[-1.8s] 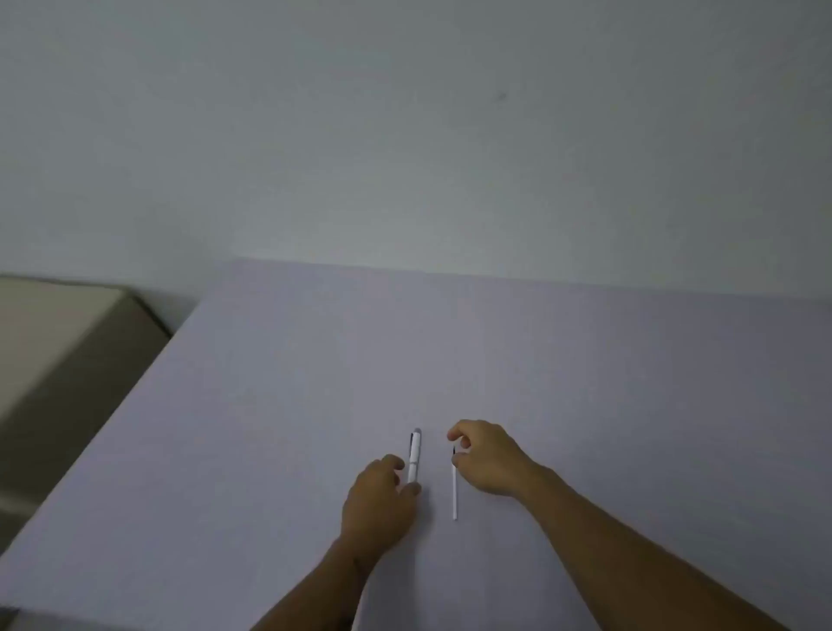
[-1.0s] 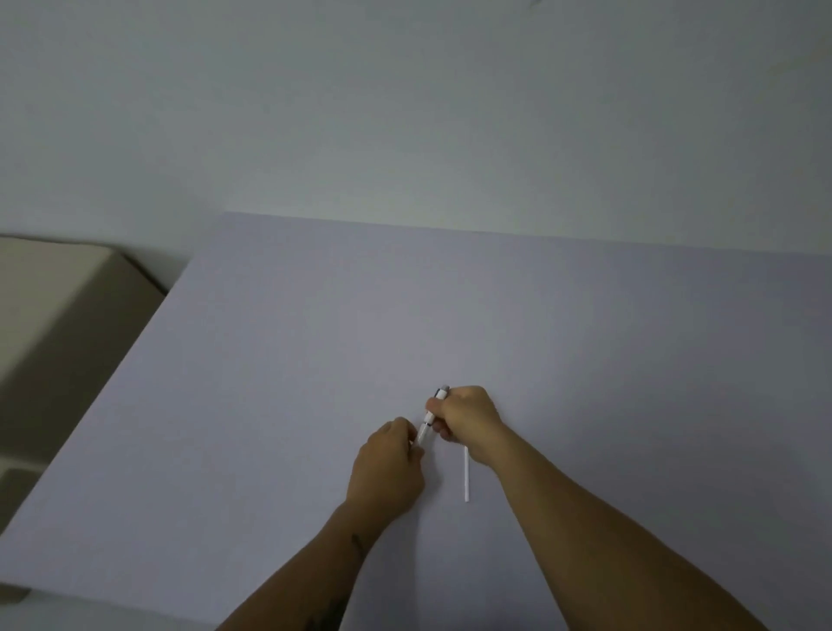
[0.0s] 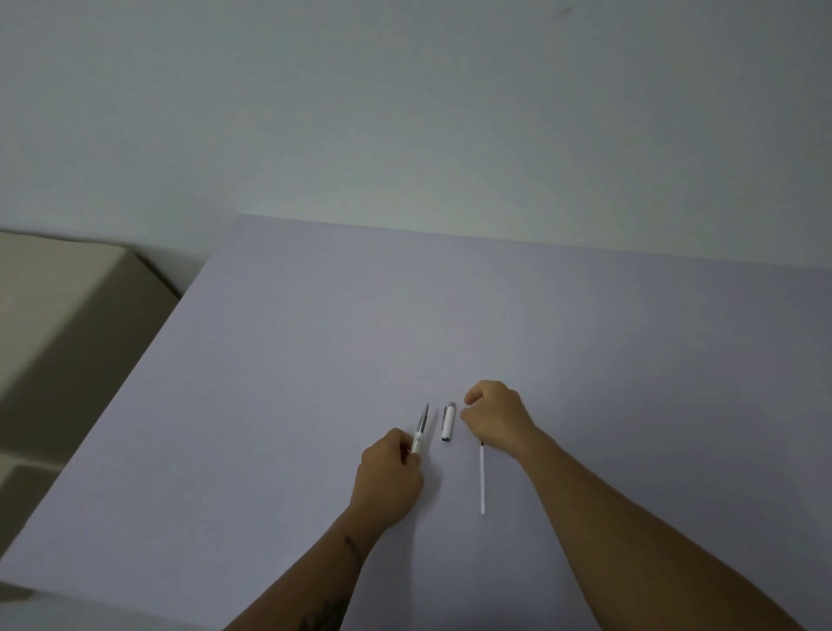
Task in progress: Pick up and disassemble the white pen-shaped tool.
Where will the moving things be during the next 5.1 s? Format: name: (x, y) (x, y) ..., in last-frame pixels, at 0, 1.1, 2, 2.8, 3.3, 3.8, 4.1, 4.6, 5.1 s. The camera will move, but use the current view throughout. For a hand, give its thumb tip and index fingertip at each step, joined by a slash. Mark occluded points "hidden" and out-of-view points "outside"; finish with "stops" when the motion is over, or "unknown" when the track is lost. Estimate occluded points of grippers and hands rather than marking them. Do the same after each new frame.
white pen barrel: (415, 450) (494, 456) (474, 490) (454, 488) (445, 484) (412, 475) (407, 467) stops
silver pen tip section: (422, 418) (511, 425) (492, 434) (472, 425) (469, 425) (442, 424) (435, 417) stops
left hand: (411, 453)/(418, 454) (485, 455)/(498, 469) (477, 481)/(479, 485) (459, 479)/(460, 486) (450, 477)/(451, 483) (419, 471)/(416, 472) (413, 462)/(410, 463) stops
right hand: (469, 411)/(466, 405) (509, 418)/(506, 429) (493, 439)/(483, 435) (469, 425)/(462, 433) (464, 425)/(459, 433) (442, 426)/(434, 433) (431, 415)/(421, 421) (431, 422)/(412, 419) (429, 425)/(417, 418)

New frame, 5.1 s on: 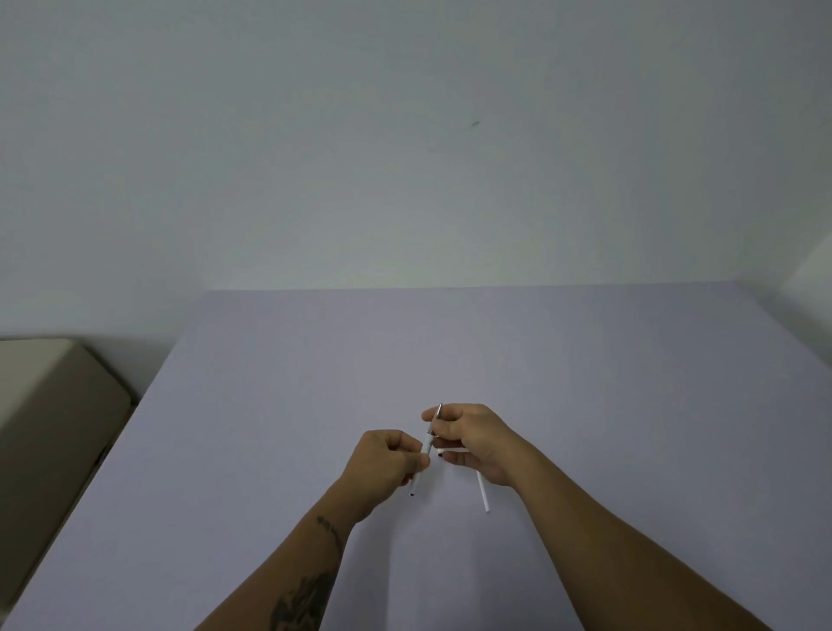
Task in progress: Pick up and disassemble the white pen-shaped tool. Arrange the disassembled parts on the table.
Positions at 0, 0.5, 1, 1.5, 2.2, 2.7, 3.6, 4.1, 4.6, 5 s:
white pen barrel: (421, 464) (417, 460) (414, 462) (411, 460) (405, 476) (425, 461) (450, 478) (449, 483) (430, 485) (432, 478)
silver pen tip section: (435, 419) (434, 416) (432, 417) (432, 400) (448, 447) (456, 448) (472, 451) stops
white pen refill: (481, 485) (481, 485) (481, 485) (481, 485) (481, 485) (481, 485) (481, 485) (481, 485) (474, 467) (479, 432)
black ink refill: hidden hidden hidden (425, 423) (413, 441) (439, 438) (507, 470) (496, 466) stops
left hand: (424, 458)/(426, 459) (421, 454)/(421, 456) (420, 456)/(420, 457) (415, 454)/(415, 455) (406, 471)/(408, 475) (426, 465)/(426, 465) (448, 483)/(449, 486) (449, 488)/(450, 492) (427, 493)/(429, 496) (429, 484)/(432, 487)
right hand: (434, 426)/(422, 422) (431, 419)/(421, 418) (428, 421)/(419, 425) (436, 403)/(422, 403) (457, 461)/(460, 448) (446, 450)/(438, 448) (509, 471)/(515, 475) (509, 469)/(506, 471) (485, 491)/(489, 463) (482, 446)/(472, 444)

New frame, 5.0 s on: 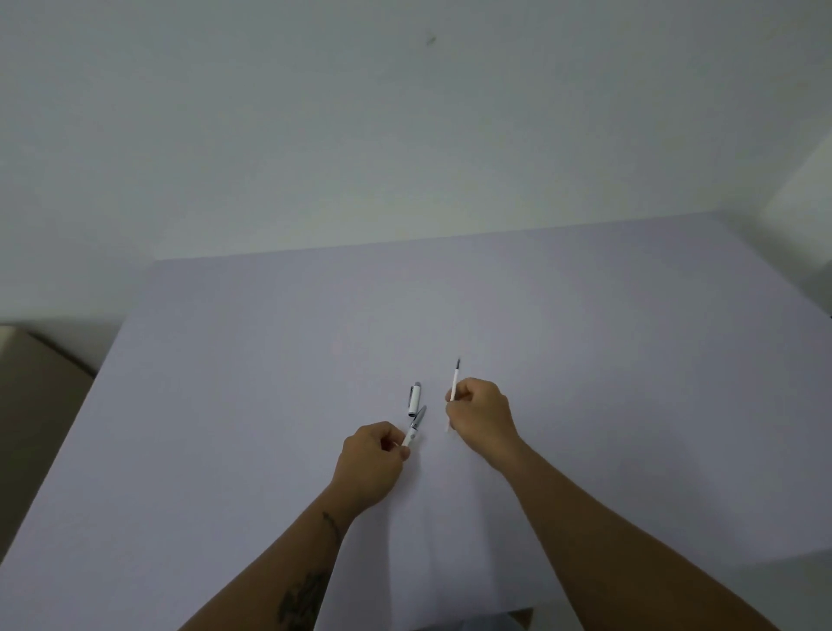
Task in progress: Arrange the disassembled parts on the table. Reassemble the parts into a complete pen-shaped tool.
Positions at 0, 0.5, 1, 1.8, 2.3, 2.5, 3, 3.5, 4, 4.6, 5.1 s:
white pen barrel: (407, 442) (410, 434) (399, 445) (371, 456) (373, 445) (381, 442) (385, 436) (379, 441) (389, 441) (392, 437) (391, 448)
silver pen tip section: (420, 416) hidden hidden hidden (416, 399) (401, 377) (399, 393) (400, 398) (405, 396) (395, 388) (401, 399)
white pen refill: (454, 392) (430, 395) (408, 414) (371, 415) (376, 416) (385, 413) (392, 412) hidden hidden hidden hidden
left hand: (404, 448)/(407, 452) (406, 437)/(411, 444) (397, 442)/(399, 445) (374, 451)/(370, 455) (374, 450)/(365, 454) (382, 449)/(375, 452) (386, 439)/(381, 443) (386, 438)/(389, 437) (394, 437)/(397, 435) (395, 431)/(392, 430) (399, 442)/(392, 442)
right hand: (457, 405)/(447, 404) (427, 415)/(422, 419) (420, 411)/(414, 413) (417, 416)/(422, 419) (419, 410)/(418, 417) (404, 380)/(399, 382) (406, 393)/(395, 394) (400, 401)/(400, 405) (412, 393)/(399, 396) (402, 392)/(390, 396) (394, 400)/(397, 407)

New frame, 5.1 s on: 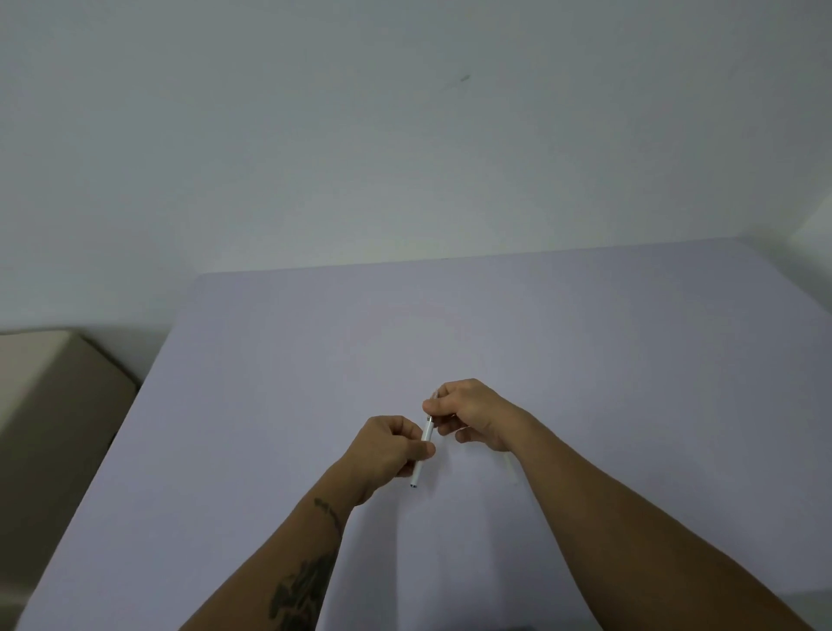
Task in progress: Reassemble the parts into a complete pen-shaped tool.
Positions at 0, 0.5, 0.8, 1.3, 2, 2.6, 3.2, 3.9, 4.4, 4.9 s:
white pen barrel: (421, 453) (420, 459) (423, 458) (424, 461) (427, 464) (421, 456) (420, 452) (421, 442) (419, 438) (419, 433)
silver pen tip section: (433, 405) (428, 416) (431, 410) (435, 413) (439, 416) (430, 409) (428, 404) (429, 395) (431, 394) (428, 387)
left hand: (429, 448)/(422, 447) (428, 454)/(424, 450) (431, 452)/(426, 450) (432, 453)/(428, 453) (436, 460)/(433, 455) (429, 449)/(426, 447) (427, 444)/(424, 444) (429, 435)/(426, 434) (427, 430)/(425, 428) (426, 426)/(427, 423)
right hand: (425, 407)/(428, 414) (426, 406)/(422, 414) (429, 408)/(426, 411) (432, 417)/(424, 417) (443, 420)/(429, 417) (430, 414)/(416, 412) (428, 403)/(417, 404) (427, 394)/(423, 399) (426, 389)/(430, 394) (430, 393)/(417, 392)

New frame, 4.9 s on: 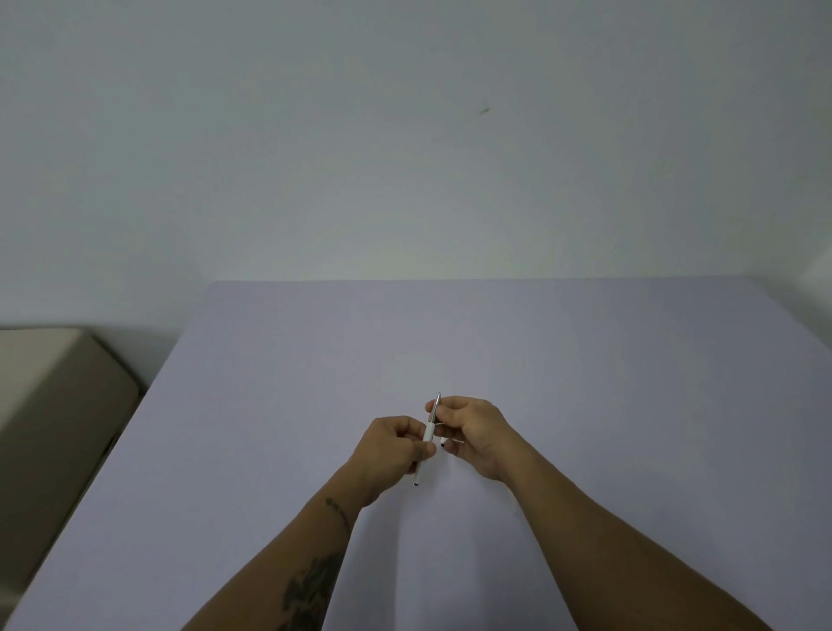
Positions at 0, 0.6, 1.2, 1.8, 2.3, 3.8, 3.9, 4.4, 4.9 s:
white pen barrel: (424, 453) (423, 452) (421, 454) (418, 457) (423, 456) (413, 483) (413, 483) (425, 469) (458, 444)
white pen cap with clip: (443, 440) (443, 440) (443, 440) (443, 440) (443, 440) (431, 399) (430, 405) (435, 418) (467, 394)
silver pen tip section: (435, 407) (435, 407) (434, 408) (431, 410) (434, 410) (418, 440) (419, 439) hidden hidden
left hand: (431, 446)/(433, 444) (433, 445)/(433, 443) (430, 448)/(429, 444) (426, 449)/(425, 447) (428, 450)/(429, 449) (414, 477)/(425, 468) (413, 476)/(425, 467) (428, 461)/(433, 463) (449, 443)/(444, 429)
right hand: (436, 413)/(423, 411) (433, 410)/(426, 411) (429, 406)/(426, 414) (425, 415)/(424, 419) (422, 412)/(434, 419) (433, 406)/(431, 398) (432, 411)/(430, 404) (435, 423)/(432, 421) (466, 413)/(463, 407)

